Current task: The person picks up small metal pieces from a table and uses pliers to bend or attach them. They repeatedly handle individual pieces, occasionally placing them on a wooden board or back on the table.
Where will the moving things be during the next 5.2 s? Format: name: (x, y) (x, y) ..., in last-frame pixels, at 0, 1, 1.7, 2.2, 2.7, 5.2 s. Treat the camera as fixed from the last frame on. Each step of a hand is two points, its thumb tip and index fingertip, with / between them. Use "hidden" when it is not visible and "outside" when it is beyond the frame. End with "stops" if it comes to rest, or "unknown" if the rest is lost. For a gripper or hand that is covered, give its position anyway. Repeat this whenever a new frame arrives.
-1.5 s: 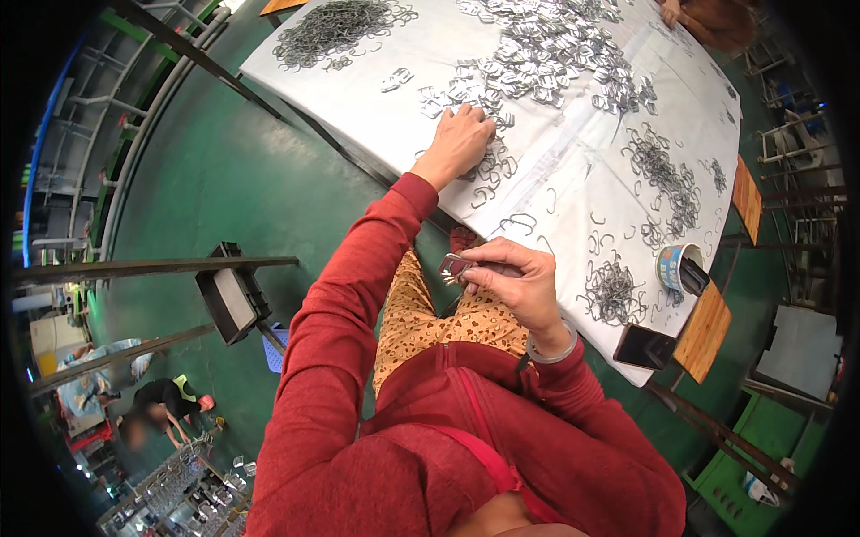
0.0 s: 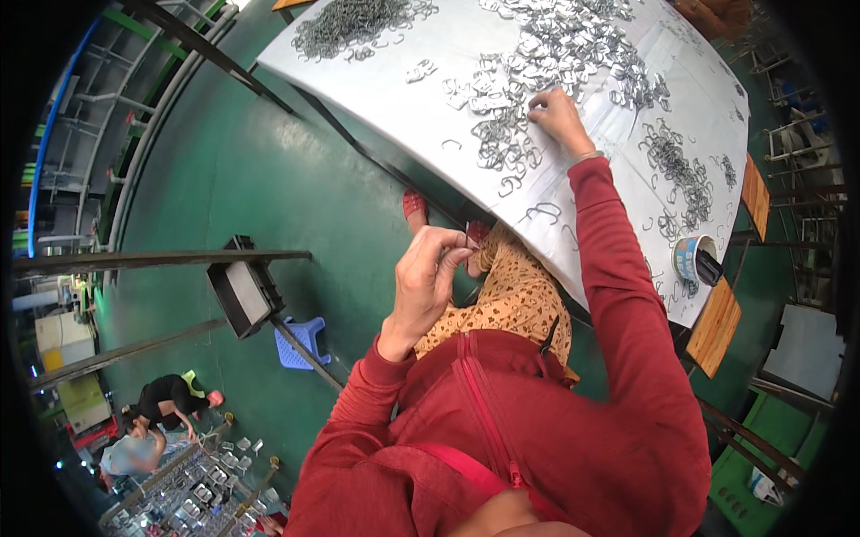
chain of metal buckles and hooks: (472, 243) (472, 240) (469, 260) (487, 232) (482, 231) (445, 270)
left hand: (461, 246)/(461, 243) (437, 219)/(442, 210) (502, 103)/(499, 99) (480, 245)/(476, 234) (478, 245)/(471, 234) unknown
right hand: (533, 111)/(535, 101) (492, 246)/(484, 231) (484, 262)/(474, 248) (499, 242)/(498, 225) (514, 111)/(502, 111) (464, 278)/(458, 265)

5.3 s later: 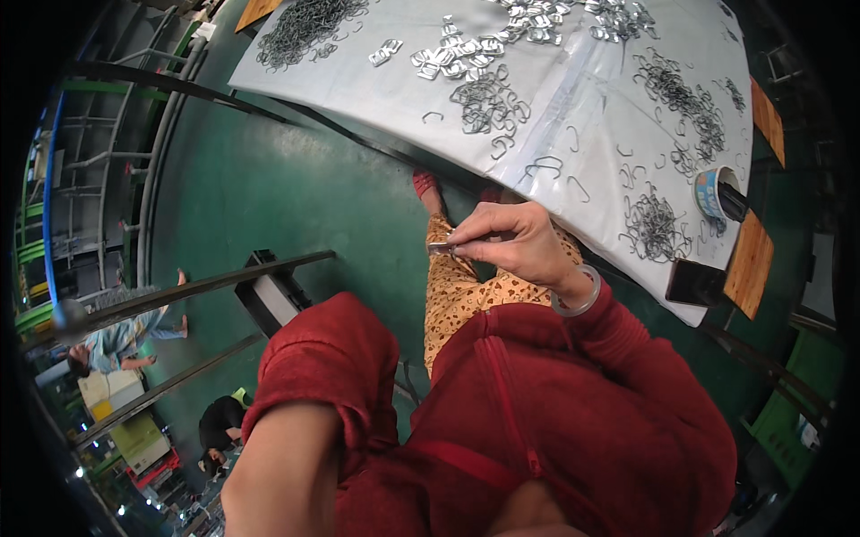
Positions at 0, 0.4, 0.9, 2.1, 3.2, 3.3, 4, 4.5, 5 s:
chain of metal buckles and hooks: (441, 247) (444, 240) (460, 235) (470, 208) (458, 210) (462, 208) (481, 165) (450, 222) (455, 245)
right hand: (465, 251)/(455, 239) (464, 245)/(456, 236) (474, 253)/(467, 244) (483, 198)/(473, 185) (497, 18)/(489, 12) (498, 15)/(490, 8) (508, 159)/(497, 138) (473, 226)/(461, 210) (476, 249)/(465, 235)

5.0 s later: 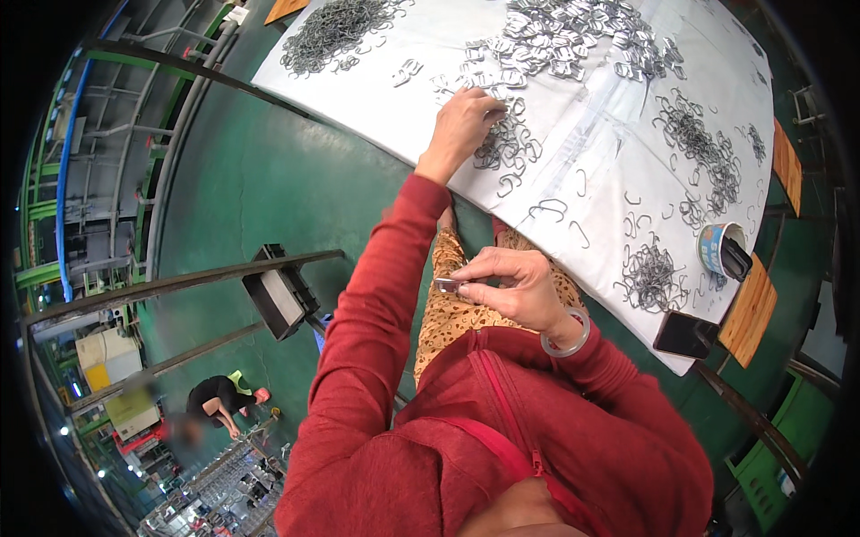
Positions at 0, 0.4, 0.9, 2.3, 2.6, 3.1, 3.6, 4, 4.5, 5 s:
chain of metal buckles and hooks: (446, 283) (450, 287) (451, 298) (440, 251) (440, 261) (454, 239) (443, 284) (451, 291) (461, 268) (461, 258)
left hand: (498, 116)/(499, 113) (498, 109)/(501, 107) (496, 106)/(500, 99) (436, 249)/(434, 244) (433, 251)/(432, 250) (449, 254)/(447, 248) (441, 195)/(442, 190) (503, 116)/(504, 114) (465, 120)/(466, 104) (455, 266)/(446, 260)
right hand: (465, 289)/(457, 275) (469, 292)/(460, 279) (470, 305)/(460, 292) (497, 86)/(506, 78) (513, 83)/(512, 72) (464, 241)/(459, 221) (462, 290)/(456, 275) (466, 296)/(461, 283) (473, 275)/(468, 260) (477, 259)/(475, 241)

